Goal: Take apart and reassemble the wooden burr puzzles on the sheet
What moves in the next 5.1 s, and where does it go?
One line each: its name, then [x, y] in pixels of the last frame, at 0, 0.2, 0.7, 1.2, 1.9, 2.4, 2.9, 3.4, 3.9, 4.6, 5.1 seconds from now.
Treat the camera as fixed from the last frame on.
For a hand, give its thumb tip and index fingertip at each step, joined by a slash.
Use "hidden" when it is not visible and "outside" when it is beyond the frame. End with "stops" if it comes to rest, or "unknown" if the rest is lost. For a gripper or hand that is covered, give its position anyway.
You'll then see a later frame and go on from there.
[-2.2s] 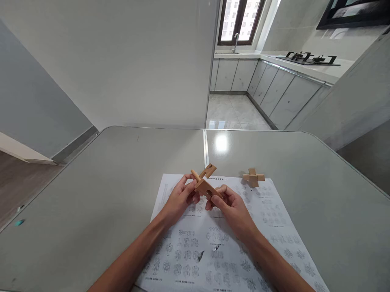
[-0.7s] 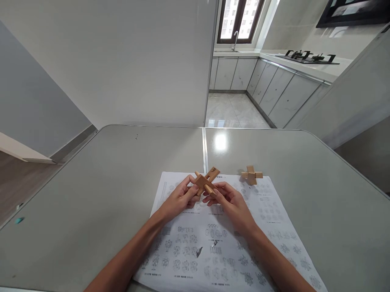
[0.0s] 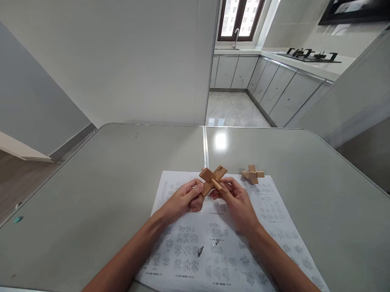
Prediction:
dark wooden cross puzzle: [212, 179] [210, 179] [229, 172] [235, 170] stops
left hand: [204, 184]/[198, 193] [202, 182]/[197, 194] [197, 175]/[199, 186] [201, 179]/[200, 187] [202, 181]/[199, 188] [203, 182]/[200, 189] stops
right hand: [218, 183]/[216, 185] [217, 184]/[214, 185] [226, 178]/[224, 178] [224, 180]/[220, 181] [216, 186]/[213, 189] stops

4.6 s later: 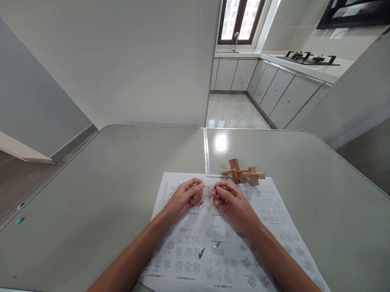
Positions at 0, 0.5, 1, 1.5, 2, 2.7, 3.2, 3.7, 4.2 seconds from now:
light wooden burr puzzle: [253, 176] [253, 176] [253, 176] [253, 176] [254, 175] [257, 175] [232, 179] [209, 194] [203, 185]
left hand: [205, 184]/[202, 190] [205, 184]/[203, 190] [205, 185]/[203, 190] [206, 185]/[204, 190] [205, 184]/[203, 190] [205, 185]/[203, 191] [206, 184]/[204, 190] [212, 203]/[219, 187] [209, 193]/[208, 177]
right hand: [217, 186]/[215, 191] [217, 187]/[215, 190] [217, 187]/[214, 190] [219, 184]/[216, 189] [256, 173]/[254, 185] [258, 170]/[250, 177] [222, 187]/[223, 207] [204, 205]/[218, 217] [210, 193]/[205, 192]

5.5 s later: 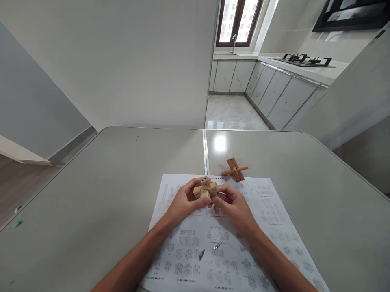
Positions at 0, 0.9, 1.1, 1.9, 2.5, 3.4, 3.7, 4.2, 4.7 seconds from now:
light wooden burr puzzle: [205, 189] [206, 191] [206, 197] [204, 187] [210, 188] [194, 183] [193, 185] [196, 188] [202, 190]
left hand: [213, 199]/[212, 184] [216, 201]/[214, 198] [223, 213]/[214, 201] [208, 197]/[197, 176] [212, 196]/[212, 194] [193, 179]/[192, 189] [188, 182]/[181, 195] [195, 183]/[183, 177] [209, 198]/[204, 182]
right hand: [210, 197]/[214, 197] [213, 195]/[218, 198] [214, 191]/[216, 196] [223, 184]/[220, 190] [222, 186]/[220, 197] [221, 183]/[220, 192] [214, 188]/[216, 194] [212, 191]/[215, 193] [211, 192]/[214, 194]

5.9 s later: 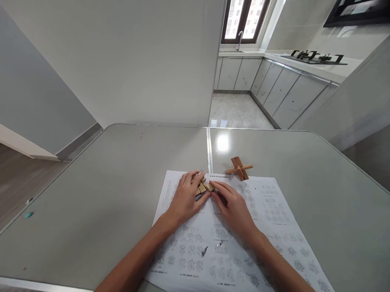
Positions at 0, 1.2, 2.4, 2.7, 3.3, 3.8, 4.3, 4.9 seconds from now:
dark wooden cross puzzle: [239, 169] [239, 169] [235, 166] [228, 168] [212, 178] [207, 184] [208, 186] [209, 188]
light wooden burr puzzle: [204, 187] [177, 178] stops
left hand: [209, 193]/[208, 174] [212, 198]/[218, 199] [210, 197]/[213, 198] [210, 195]/[213, 196] [214, 191]/[204, 171] [216, 196]/[208, 172] [215, 201]/[210, 171] [216, 206]/[212, 174]
right hand: [215, 192]/[207, 183] [222, 182]/[216, 183] [230, 180]/[232, 173] [231, 178]/[226, 178] [222, 187]/[220, 186] [217, 192]/[217, 191] [216, 192]/[213, 191] [217, 191]/[214, 192]

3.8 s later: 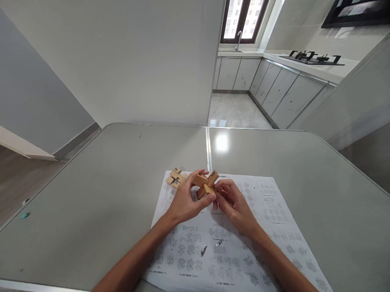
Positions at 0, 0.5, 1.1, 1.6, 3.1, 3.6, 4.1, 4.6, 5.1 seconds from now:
dark wooden cross puzzle: [206, 184] [207, 186] [208, 188] [207, 188] [210, 193] [210, 190] [207, 182] [203, 179] [207, 182]
left hand: [215, 196]/[207, 172] [214, 200]/[209, 171] [216, 206]/[211, 174] [215, 204]/[211, 173] [214, 207]/[216, 176] [216, 207]/[214, 174] [214, 197]/[203, 168] [210, 189]/[201, 168] [213, 192]/[207, 175]
right hand: [216, 192]/[217, 190] [215, 191]/[213, 191] [216, 191]/[213, 191] [215, 192]/[210, 192] [222, 185]/[220, 192] [224, 183]/[221, 189] [215, 191]/[210, 186] [214, 193]/[210, 192] [223, 188]/[215, 190]

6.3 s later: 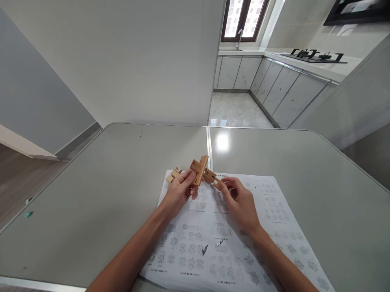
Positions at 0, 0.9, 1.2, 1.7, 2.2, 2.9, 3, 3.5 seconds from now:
dark wooden cross puzzle: [203, 172] [208, 177] [207, 179] [205, 180] [200, 179] stops
left hand: [198, 172]/[199, 180] [205, 181]/[209, 179] [204, 182]/[206, 186] [195, 170]/[205, 181] [197, 173]/[200, 174] [194, 173]/[202, 172] [194, 173]/[202, 172] [193, 175]/[199, 182]
right hand: [221, 183]/[220, 184] [217, 191]/[217, 174] [217, 190]/[213, 181] [216, 191]/[212, 183] [217, 190]/[214, 184] [217, 191]/[212, 182] [218, 191]/[212, 184] [216, 191]/[212, 192]

